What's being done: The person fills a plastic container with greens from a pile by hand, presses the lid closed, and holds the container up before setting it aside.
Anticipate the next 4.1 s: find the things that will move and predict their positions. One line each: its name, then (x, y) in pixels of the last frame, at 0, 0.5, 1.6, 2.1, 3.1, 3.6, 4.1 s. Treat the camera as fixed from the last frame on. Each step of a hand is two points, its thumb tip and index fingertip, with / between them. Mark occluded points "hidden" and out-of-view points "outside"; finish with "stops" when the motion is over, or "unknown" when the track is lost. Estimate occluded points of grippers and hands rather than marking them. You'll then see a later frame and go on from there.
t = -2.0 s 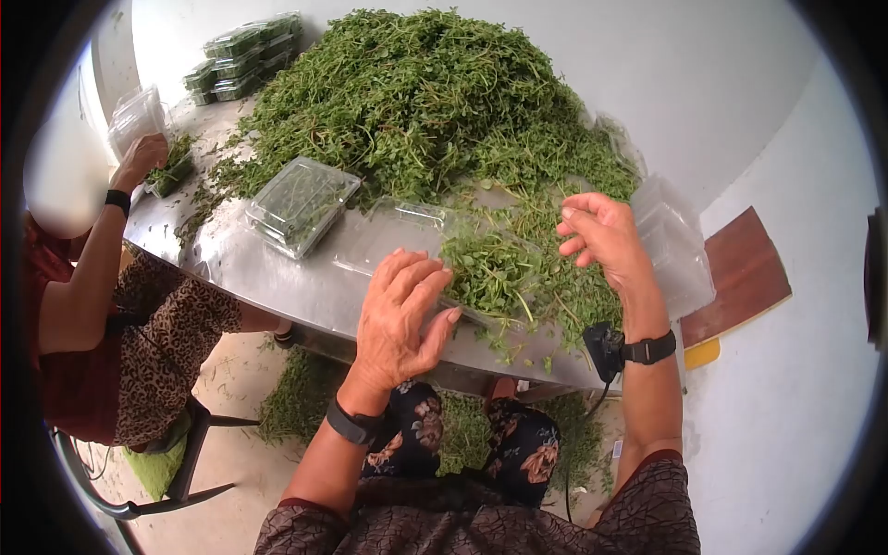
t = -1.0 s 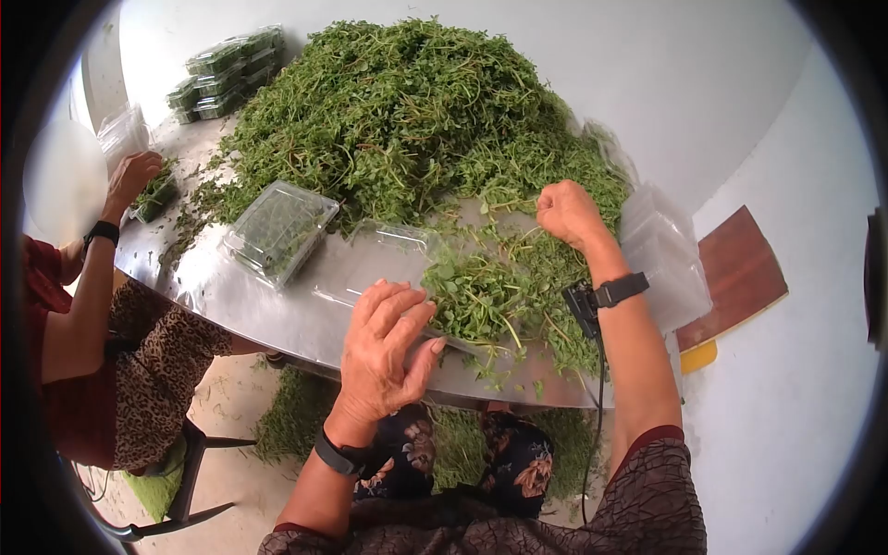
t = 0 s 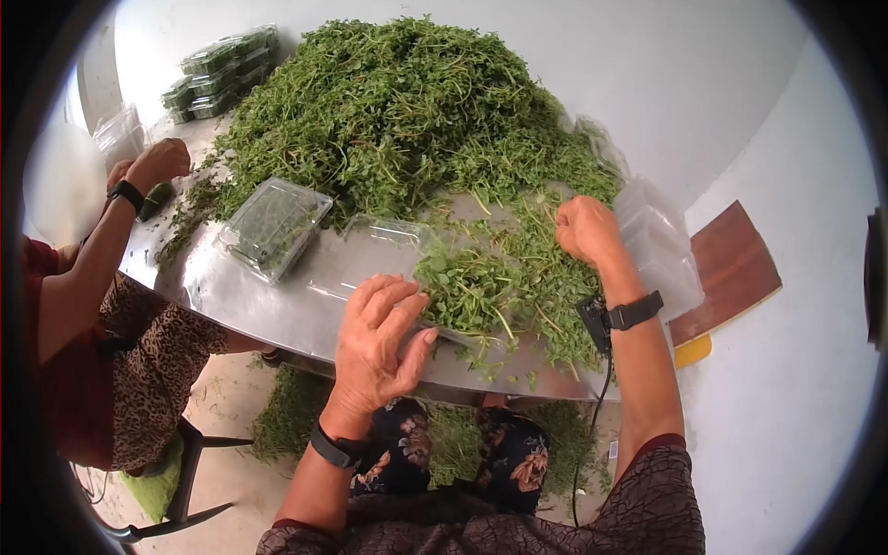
left hand: (428, 334)/(422, 302) (425, 334)/(422, 301) (445, 346)/(455, 301) (474, 354)/(508, 328) (467, 313)/(485, 313) (486, 348)/(480, 338) (476, 354)/(494, 312)
right hand: (568, 233)/(573, 235) (551, 258)/(551, 248) (544, 335)/(541, 320) (541, 346)/(537, 344) (536, 352)/(534, 346) stops

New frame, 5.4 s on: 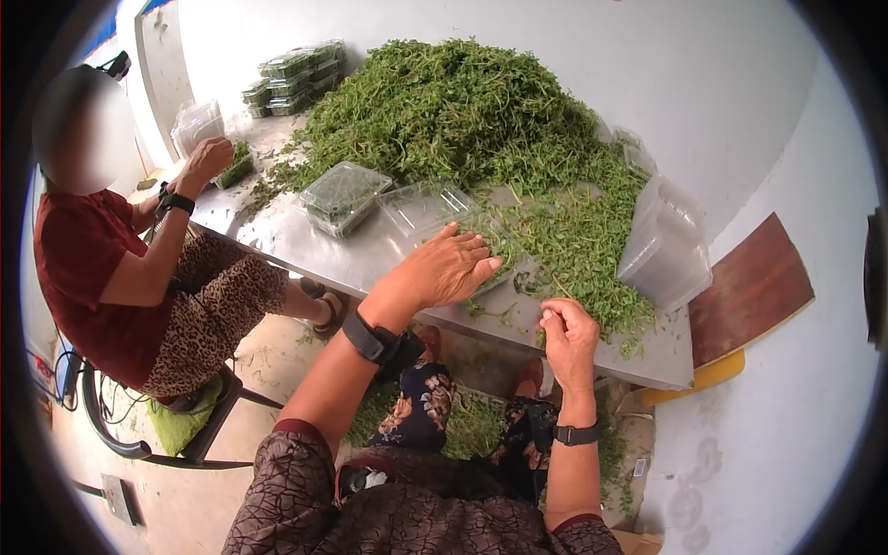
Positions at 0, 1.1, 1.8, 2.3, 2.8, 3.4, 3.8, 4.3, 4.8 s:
large clump of leafy greens: hidden hidden hidden hidden (523, 106) (504, 106) (528, 125) (566, 178) (593, 185)
left hand: (497, 263)/(488, 252) (463, 313)/(470, 284) (466, 393)/(468, 374) (449, 399)/(449, 391) (445, 389)/(445, 386) (441, 374)/(443, 367) (437, 379)/(434, 376) stops
right hand: (548, 312)/(544, 306) (549, 311)/(543, 306) (547, 312)/(544, 305) (567, 208)/(579, 189) (533, 151)/(552, 108) (510, 125)/(502, 109) (545, 154)/(530, 138) (604, 204)/(589, 198) (642, 192)/(629, 176)

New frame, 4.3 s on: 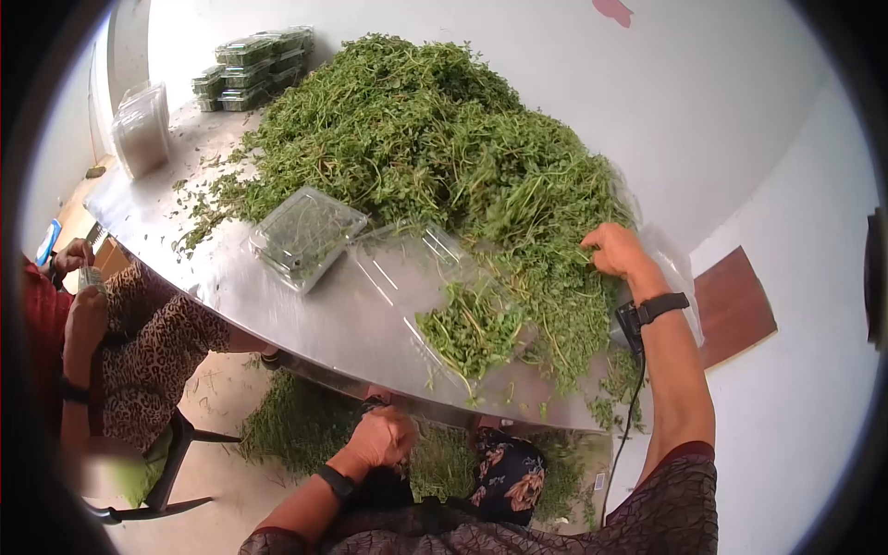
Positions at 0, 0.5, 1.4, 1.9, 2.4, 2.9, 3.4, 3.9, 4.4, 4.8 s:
handful of leafy greens: hidden hidden hidden hidden (573, 312) (550, 279) (487, 319) (487, 319) (487, 319) hidden
large clump of leafy greens: (562, 222) (597, 239) (564, 236) (571, 241) hidden hidden hidden hidden hidden hidden
right hand: (599, 254)/(583, 245) (647, 252)/(633, 231) (595, 258)/(594, 253) (580, 317)/(590, 269) (579, 314)/(576, 294) (562, 278)/(560, 263) (521, 345)/(532, 320) (451, 404)/(474, 370) (480, 374)/(485, 382) (485, 363)/(489, 368)

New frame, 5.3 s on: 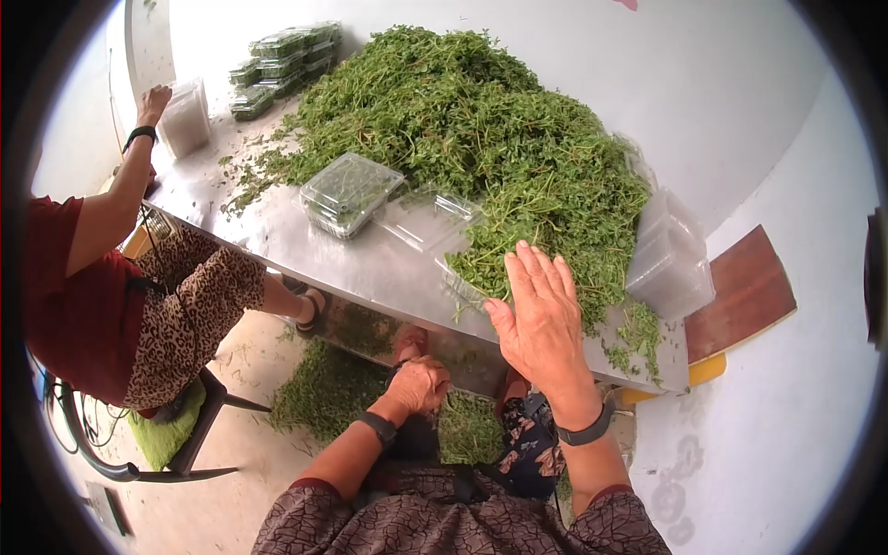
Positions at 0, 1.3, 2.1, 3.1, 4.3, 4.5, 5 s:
clear plastic clamshell container: (465, 250) (463, 246) (466, 253) (494, 269) (485, 305) (480, 308) (483, 302)
left hand: (444, 386)/(440, 383) (443, 385)/(440, 383) (439, 387)/(438, 385) (396, 348)/(402, 336) (440, 388)/(467, 370) (445, 392)/(473, 375) (452, 395)/(481, 374)
right hand: (494, 301)/(514, 259) (492, 258)/(507, 250) (521, 263)/(522, 243) (564, 313)/(560, 286) (498, 286)/(491, 243) (470, 287)/(462, 250) (483, 285)/(481, 273)

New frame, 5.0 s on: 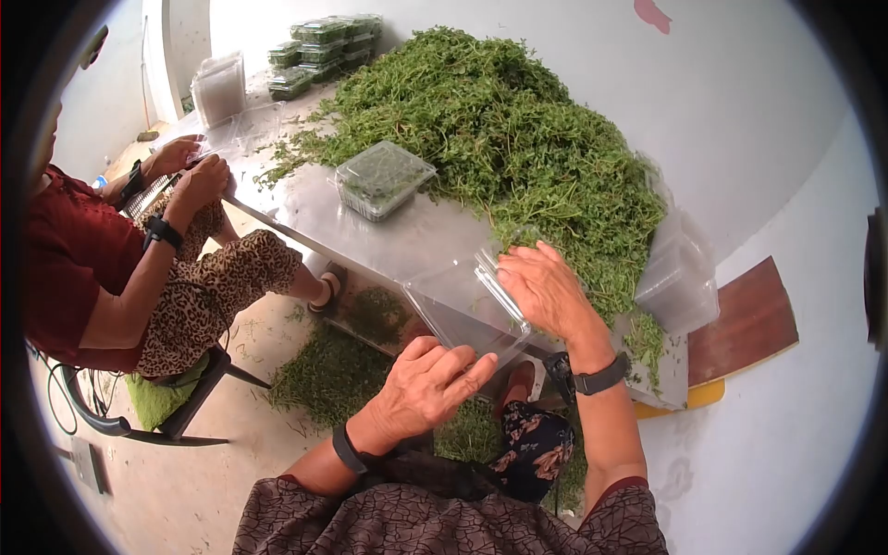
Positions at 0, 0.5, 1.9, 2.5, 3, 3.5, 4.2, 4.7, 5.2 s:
clear plastic clamshell container: (502, 291) (505, 290) (518, 293) (520, 298) (508, 295) (506, 288) (517, 296) (547, 263) (550, 262)
left hand: (464, 377)/(495, 357) (467, 379)/(496, 360) (477, 381)/(517, 353) (475, 373)/(512, 356) (477, 381)/(509, 355) (480, 383)/(513, 358) (494, 359)/(535, 336) (523, 250)/(521, 211) (518, 246)/(508, 235)
right hand: (503, 277)/(502, 266) (521, 250)/(518, 230) (531, 270)/(528, 252) (562, 294)/(561, 282) (513, 240)/(520, 231) (499, 247)/(493, 233) (526, 281)/(518, 274) (531, 278)/(525, 256) (606, 273)/(602, 260)

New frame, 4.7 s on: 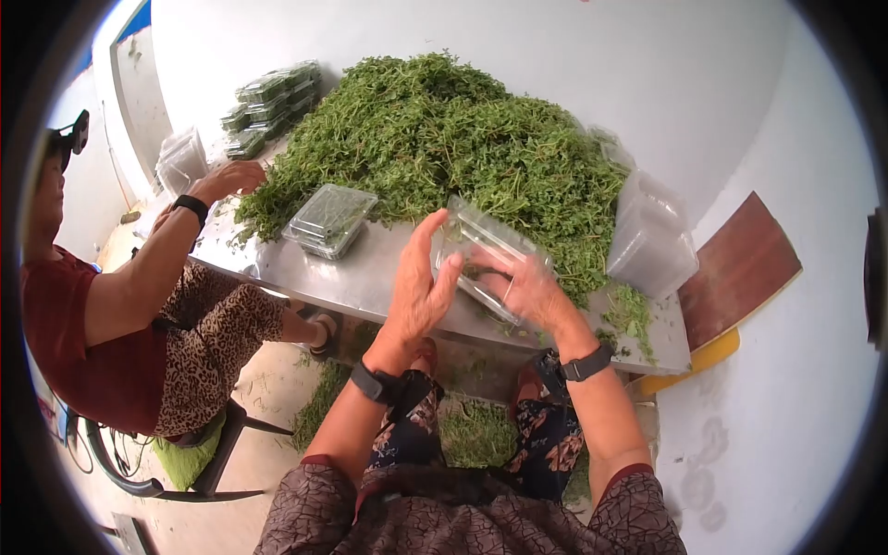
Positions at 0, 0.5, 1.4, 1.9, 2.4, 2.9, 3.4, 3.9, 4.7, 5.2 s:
clear plastic clamshell container: (491, 261) (502, 258) (472, 353) (461, 390) (467, 411) (460, 424) (460, 440) (459, 450) (454, 463) (468, 454)
left hand: (458, 255)/(450, 218) (465, 251)/(457, 243) (423, 352)/(416, 344) (405, 414)/(389, 363) (419, 436)/(408, 386) (396, 412)/(403, 390) (379, 448)/(381, 424) (377, 461)/(382, 440) (382, 471)/(385, 462) (406, 471)/(407, 438)
right hand: (483, 278)/(473, 259) (562, 255)/(557, 243) (527, 348)/(525, 343) (525, 399)/(530, 376) (540, 408)/(548, 395) (533, 407)/(538, 401) (518, 470)/(541, 439) (514, 476)/(544, 451) (517, 482)/(544, 467) (540, 463)/(562, 454)

